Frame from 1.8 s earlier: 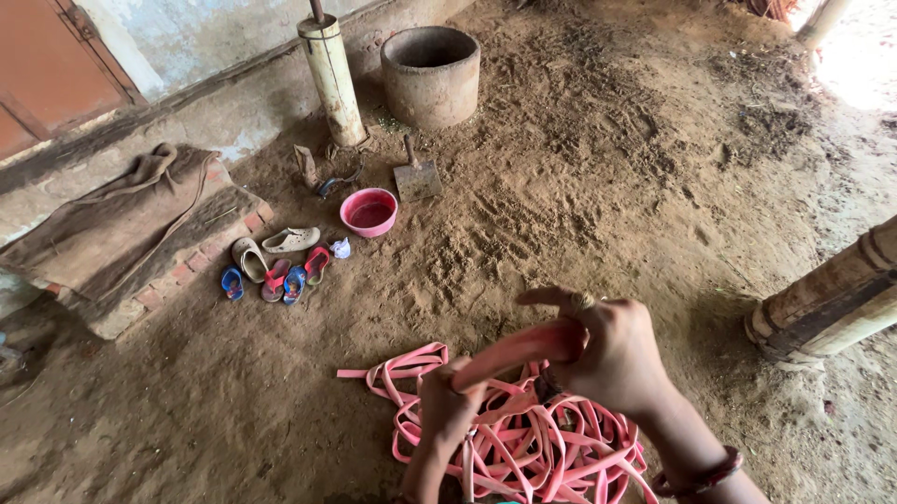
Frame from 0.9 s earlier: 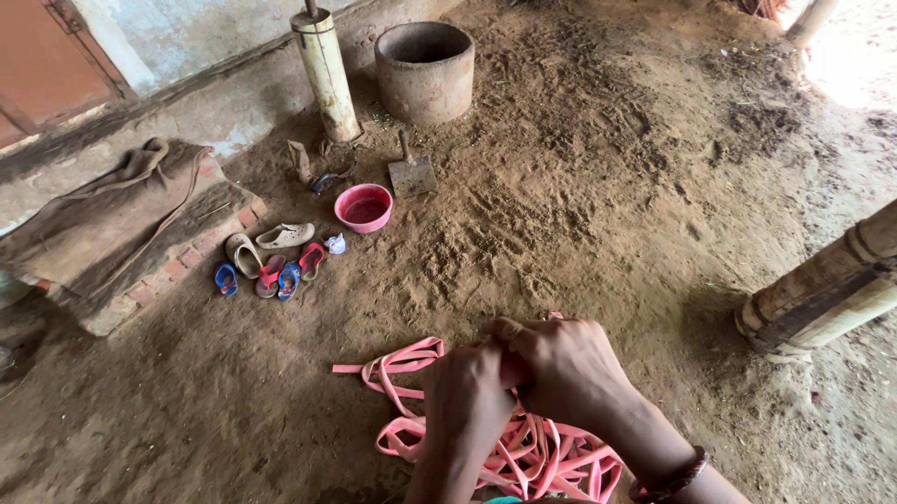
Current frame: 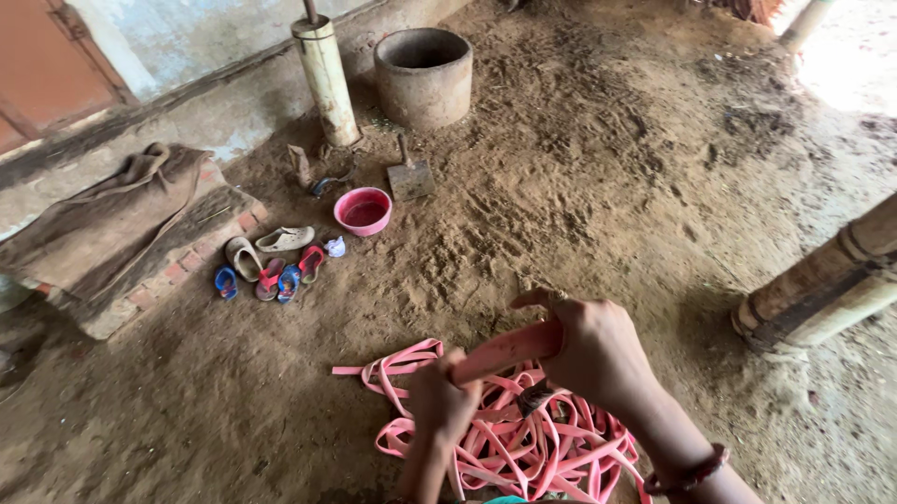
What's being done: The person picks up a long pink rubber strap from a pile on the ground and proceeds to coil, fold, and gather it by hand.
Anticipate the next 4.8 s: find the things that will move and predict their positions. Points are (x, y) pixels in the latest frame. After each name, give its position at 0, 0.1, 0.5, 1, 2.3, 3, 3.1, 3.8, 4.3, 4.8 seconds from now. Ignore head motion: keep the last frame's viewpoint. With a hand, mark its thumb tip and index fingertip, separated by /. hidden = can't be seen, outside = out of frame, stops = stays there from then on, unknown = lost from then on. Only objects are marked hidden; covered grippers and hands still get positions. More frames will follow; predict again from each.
long pink rubber strap: (507, 417) (505, 418) (531, 436) (524, 424) (527, 427) (518, 423) (517, 426) (528, 431) (527, 409) (516, 417)
left hand: (471, 369)/(475, 376) (451, 360)/(451, 367) (494, 358)/(501, 339) (511, 381)/(500, 386) (529, 368)/(514, 375) (479, 353)/(472, 373) (489, 354)/(485, 365) (537, 385)/(529, 370) (478, 364)/(477, 379) (446, 332)/(453, 346)
right hand: (545, 334)/(518, 302) (549, 339)/(522, 304) (524, 365)/(503, 317) (547, 348)/(514, 301) (543, 358)/(526, 344) (541, 344)/(513, 303) (541, 356)/(509, 317) (536, 350)/(511, 312) (558, 330)/(539, 301) (517, 381)/(510, 348)

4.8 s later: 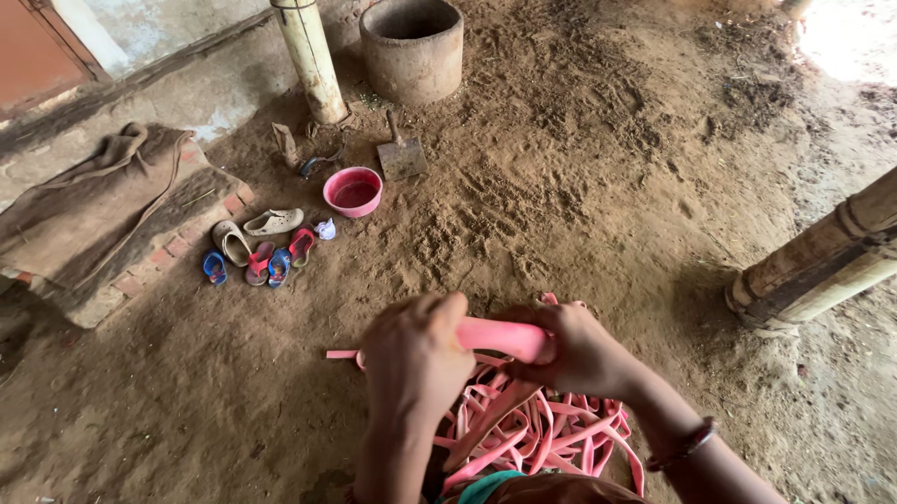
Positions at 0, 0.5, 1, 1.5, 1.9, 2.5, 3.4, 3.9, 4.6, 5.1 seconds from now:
left hand: (438, 320)/(446, 335) (484, 337)/(474, 328) (436, 340)/(430, 345) (437, 304)/(437, 313) (496, 342)/(482, 325) (436, 361)/(442, 382) (509, 344)/(502, 342) (489, 376)/(480, 375) (465, 316)/(455, 321) (484, 357)/(486, 339)
right hand: (513, 370)/(505, 335) (512, 339)/(490, 312) (522, 330)/(500, 287) (470, 385)/(468, 353) (494, 334)/(472, 280) (566, 294)/(548, 238) (511, 336)/(511, 285) (536, 292)/(528, 255) (505, 339)/(493, 314) (497, 363)/(479, 269)

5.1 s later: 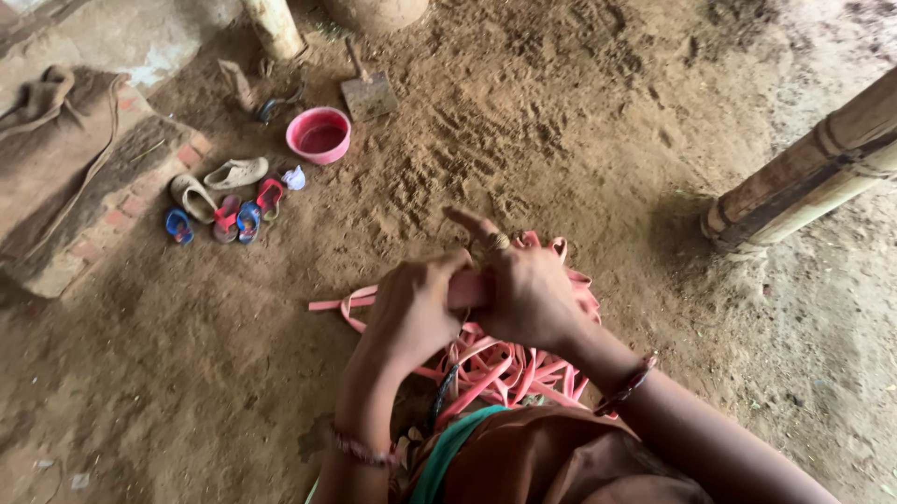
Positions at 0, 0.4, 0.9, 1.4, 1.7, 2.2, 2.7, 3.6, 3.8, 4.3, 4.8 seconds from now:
long pink rubber strap: (502, 358) (501, 347) (507, 332) (517, 361) (512, 366) (511, 331) (510, 337) (518, 320) (520, 324) (516, 322) (508, 359)
left hand: (464, 300)/(464, 281) (475, 319)/(467, 318) (381, 232)/(380, 258) (467, 270)/(476, 262) (500, 283)/(489, 284) (424, 302)/(425, 310) (418, 230)/(412, 236) (478, 330)/(458, 340) (432, 303)/(423, 342) (361, 226)/(367, 232) (453, 282)/(460, 272)
right hand: (477, 304)/(453, 206) (488, 295)/(464, 202) (526, 253)/(510, 198) (505, 263)/(470, 223) (501, 257)/(476, 205) (585, 214)/(595, 214) (512, 253)/(492, 214) (705, 132)/(806, 57) (723, 118)/(755, 78) (545, 202)/(542, 179) (474, 283)/(449, 236)

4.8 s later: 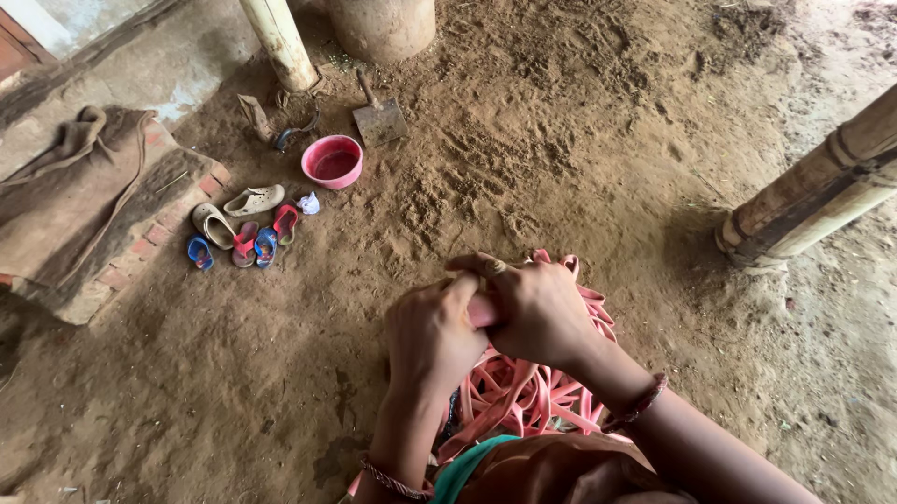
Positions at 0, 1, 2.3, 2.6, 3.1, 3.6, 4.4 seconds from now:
long pink rubber strap: (521, 384) (531, 347) (531, 368) (537, 356) (517, 372) (526, 373) (542, 355)
left hand: (465, 306)/(472, 297) (349, 300)/(356, 301) (503, 334)/(502, 325) (459, 334)/(451, 341) (458, 236)/(462, 244) (504, 295)/(489, 291) (398, 304)/(394, 316)
right hand: (486, 307)/(461, 262) (604, 192)/(596, 174) (509, 256)/(496, 212) (570, 254)/(565, 236) (501, 290)/(490, 242) (512, 263)/(513, 223) (705, 183)/(704, 138)

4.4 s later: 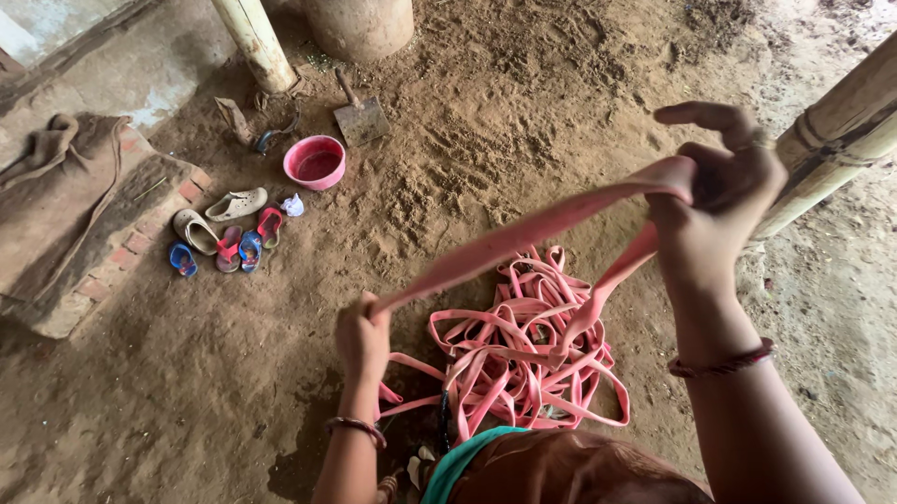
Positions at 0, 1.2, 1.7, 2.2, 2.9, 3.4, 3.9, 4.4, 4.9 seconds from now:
long pink rubber strap: (527, 343) (519, 346) (545, 323) (546, 322) (516, 361) (504, 364) (520, 362) (514, 365) (513, 370)
left hand: (383, 301)/(380, 313) (479, 290)/(470, 285) (440, 346)/(433, 341) (386, 411)/(376, 409) outside outside (369, 406)/(360, 389) (408, 389)/(395, 365) (408, 385)/(383, 374)
right hand: (675, 164)/(671, 119) (526, 254)/(506, 238) (582, 277)/(581, 249) (628, 236)/(630, 225) (602, 195)/(588, 197) (515, 204)/(520, 184) (438, 389)/(431, 356) (437, 415)/(424, 414) (433, 429)/(435, 383)

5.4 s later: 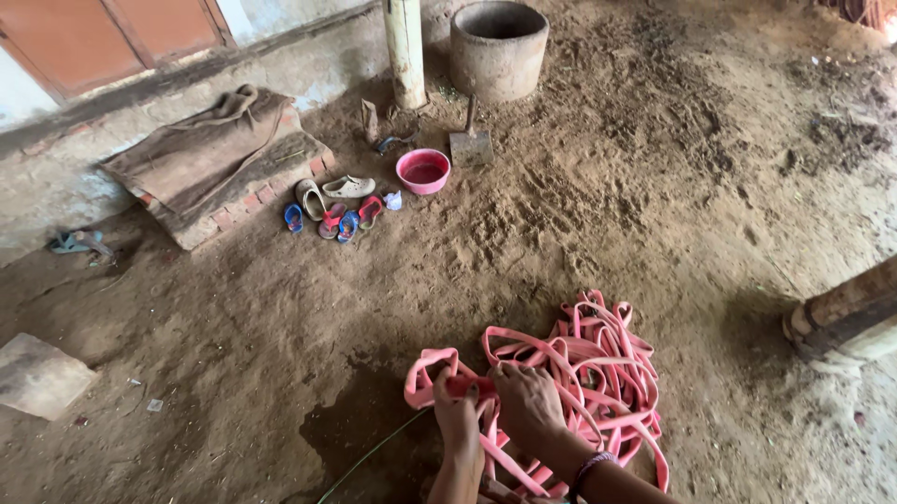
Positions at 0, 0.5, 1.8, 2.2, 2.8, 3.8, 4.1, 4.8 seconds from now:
long pink rubber strap: (577, 378) (601, 346) (620, 348) (646, 341) (616, 345) (622, 350) (629, 346) (615, 347)
left hand: (474, 387)/(455, 364) (508, 383)/(480, 350) (395, 326)/(397, 340) (366, 233)/(360, 272) (454, 333)/(447, 345) (526, 409)/(512, 404) (523, 414)/(506, 410) (579, 396)/(578, 350)
right hand: (506, 399)/(495, 378) (531, 375)/(530, 353) (657, 313)/(649, 301) (691, 316)/(667, 315) (692, 268)/(647, 273) (744, 181)/(681, 188) (801, 85)/(777, 95) (563, 281)/(564, 281)

